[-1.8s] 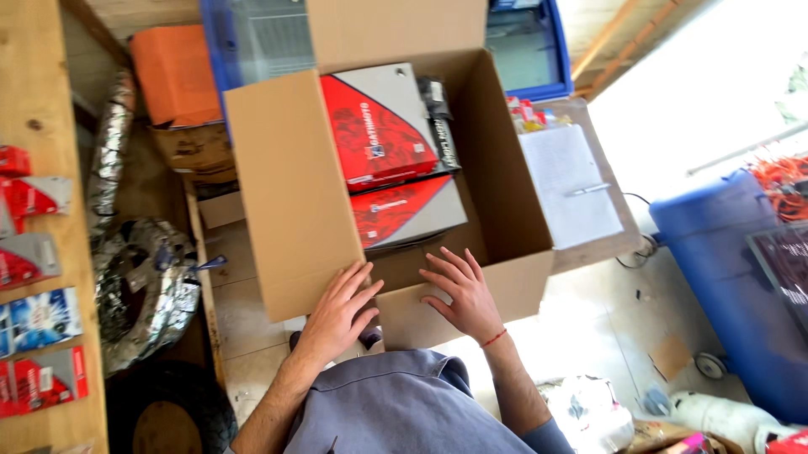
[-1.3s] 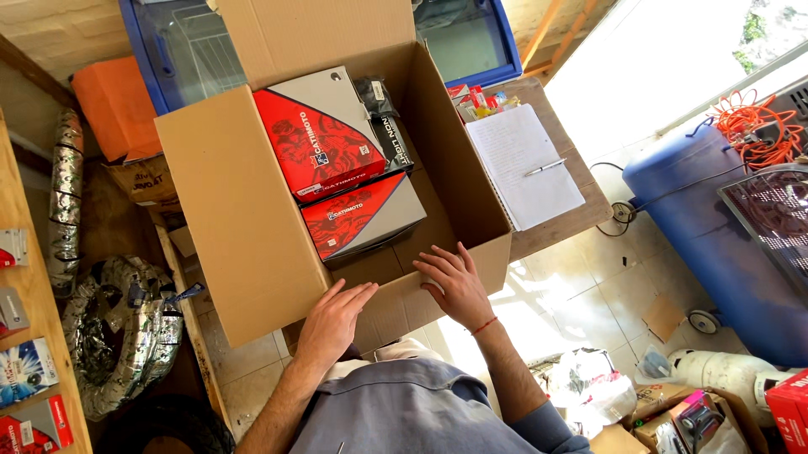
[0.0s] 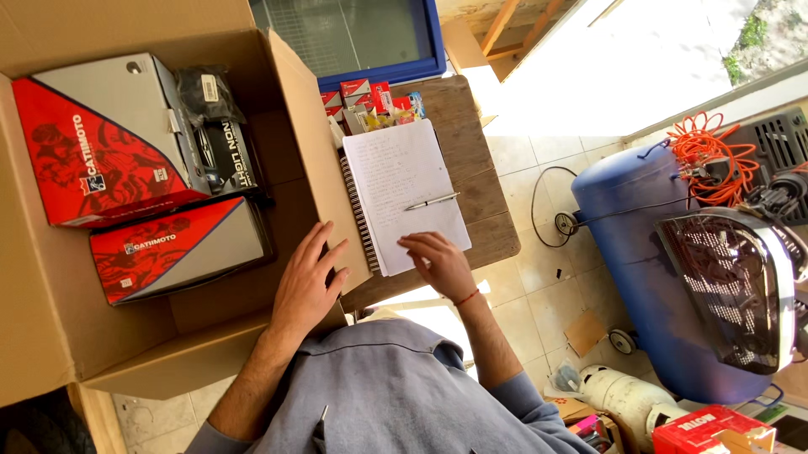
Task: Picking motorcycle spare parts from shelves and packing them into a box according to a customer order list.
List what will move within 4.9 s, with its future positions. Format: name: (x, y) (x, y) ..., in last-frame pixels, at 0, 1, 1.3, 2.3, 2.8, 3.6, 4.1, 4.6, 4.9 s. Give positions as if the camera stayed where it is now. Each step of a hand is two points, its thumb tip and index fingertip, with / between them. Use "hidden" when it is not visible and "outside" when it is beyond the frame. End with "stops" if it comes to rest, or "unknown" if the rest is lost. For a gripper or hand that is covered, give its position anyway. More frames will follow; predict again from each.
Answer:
silver pen: (433, 202) (426, 196) (432, 199) (402, 199) (401, 201) (400, 201) (432, 178) (434, 185) (428, 202)
left hand: (349, 269)/(348, 241) (401, 244)/(401, 235) (405, 260)/(403, 231) (407, 270)/(406, 234) stops
right hand: (409, 253)/(397, 246) (426, 200)/(422, 194) (429, 192)/(414, 191) (382, 216)/(380, 211) (381, 216)/(380, 211) (381, 215)/(380, 211) (409, 181)/(405, 178) (444, 185)/(425, 163) (426, 209)/(422, 175)

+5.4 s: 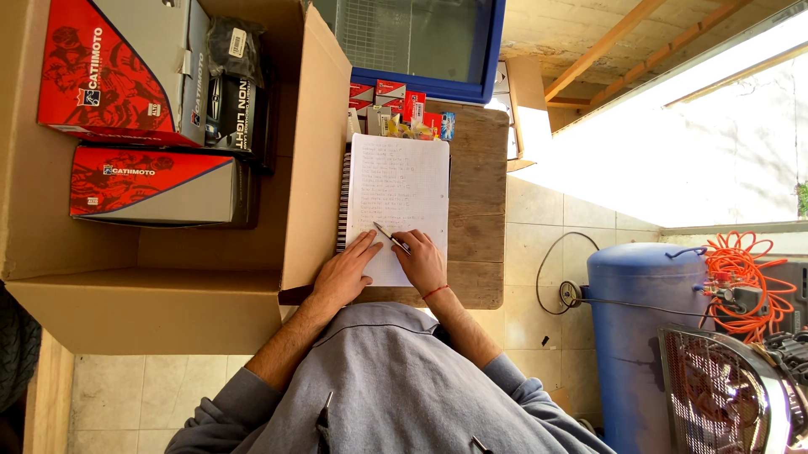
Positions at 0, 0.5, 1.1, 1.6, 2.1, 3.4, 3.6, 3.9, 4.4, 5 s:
silver pen: (393, 240) (419, 238) stops
right hand: (394, 247)/(393, 237) (419, 248)/(423, 243) stops

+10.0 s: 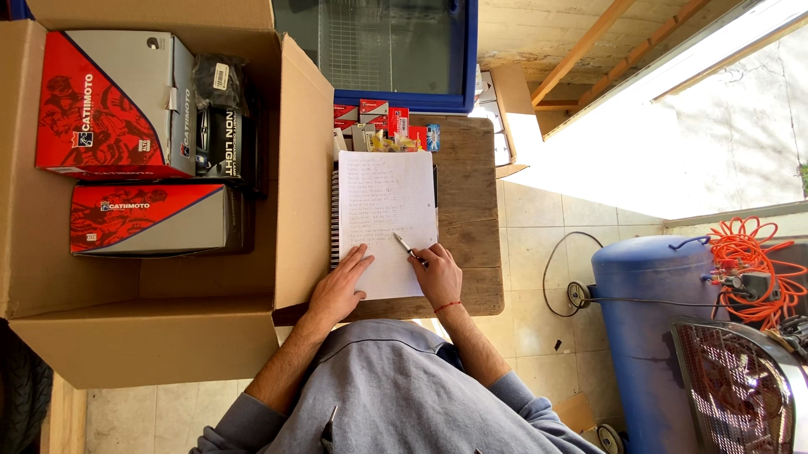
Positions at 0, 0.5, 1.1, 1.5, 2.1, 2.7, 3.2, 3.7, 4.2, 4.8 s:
silver pen: (410, 250) (410, 250) (411, 249) (411, 250) (411, 251) (410, 251) (418, 236) (399, 214) (401, 216) (409, 215)
right hand: (409, 260)/(414, 255) (409, 260)/(414, 255) (409, 260)/(414, 255) (409, 260)/(414, 254) (410, 260)/(414, 254) (410, 260)/(414, 254) (419, 241)/(421, 235) (405, 216)/(404, 212) (409, 221)/(406, 210) (396, 255)/(392, 249)

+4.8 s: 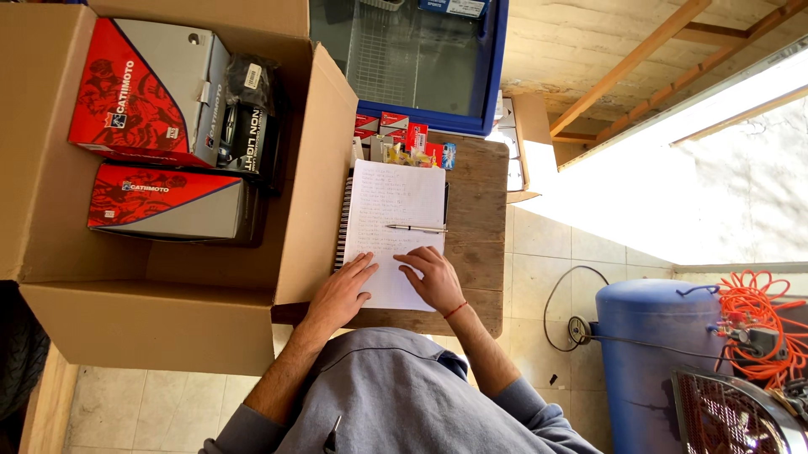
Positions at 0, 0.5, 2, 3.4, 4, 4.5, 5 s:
left hand: (368, 297)/(378, 267) (282, 277)/(292, 264) (187, 309)/(180, 292) outside outside outside outside
right hand: (399, 266)/(396, 259) (337, 304)/(331, 299) (229, 310)/(231, 298) outside (32, 207)/(30, 166) (93, 192)/(81, 155) (35, 140)/(64, 135)

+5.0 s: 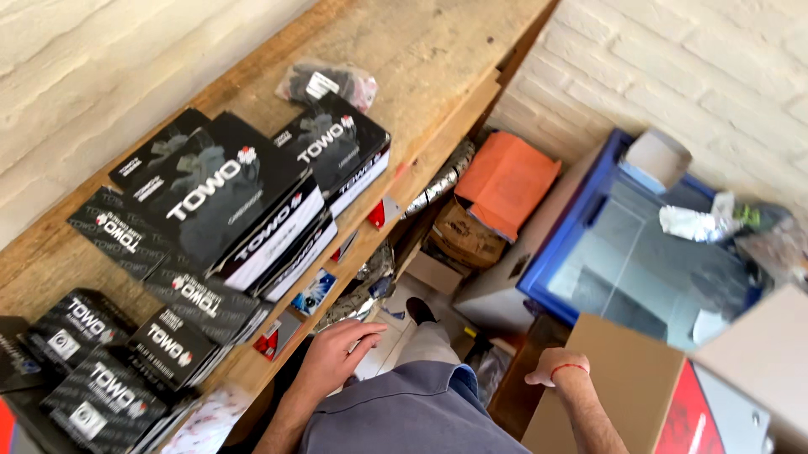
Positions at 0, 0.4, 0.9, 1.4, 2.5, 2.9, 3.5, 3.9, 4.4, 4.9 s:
black spare part in clear red-printed bag with white label: (326, 86) (326, 86) (326, 86) (326, 86) (405, 119) (421, 140) (427, 152) (454, 181) (463, 169) (487, 163)
left hand: (377, 339)/(387, 327) (423, 238)/(430, 224) (410, 209)/(416, 190) (422, 218)/(431, 201) (424, 174)/(425, 163) (429, 178)/(383, 164) (431, 180)/(384, 153) (445, 203)/(432, 168) (464, 200)/(429, 166) (477, 167)/(455, 142)
right hand: (525, 379)/(546, 384) (476, 223)/(464, 213) (434, 166)/(422, 150) (365, 135)/(346, 87) (430, 143)/(423, 129) (447, 154)/(444, 144) (477, 170)/(467, 155) (464, 203)/(451, 146) (473, 177)/(476, 142) (493, 160)/(489, 133)

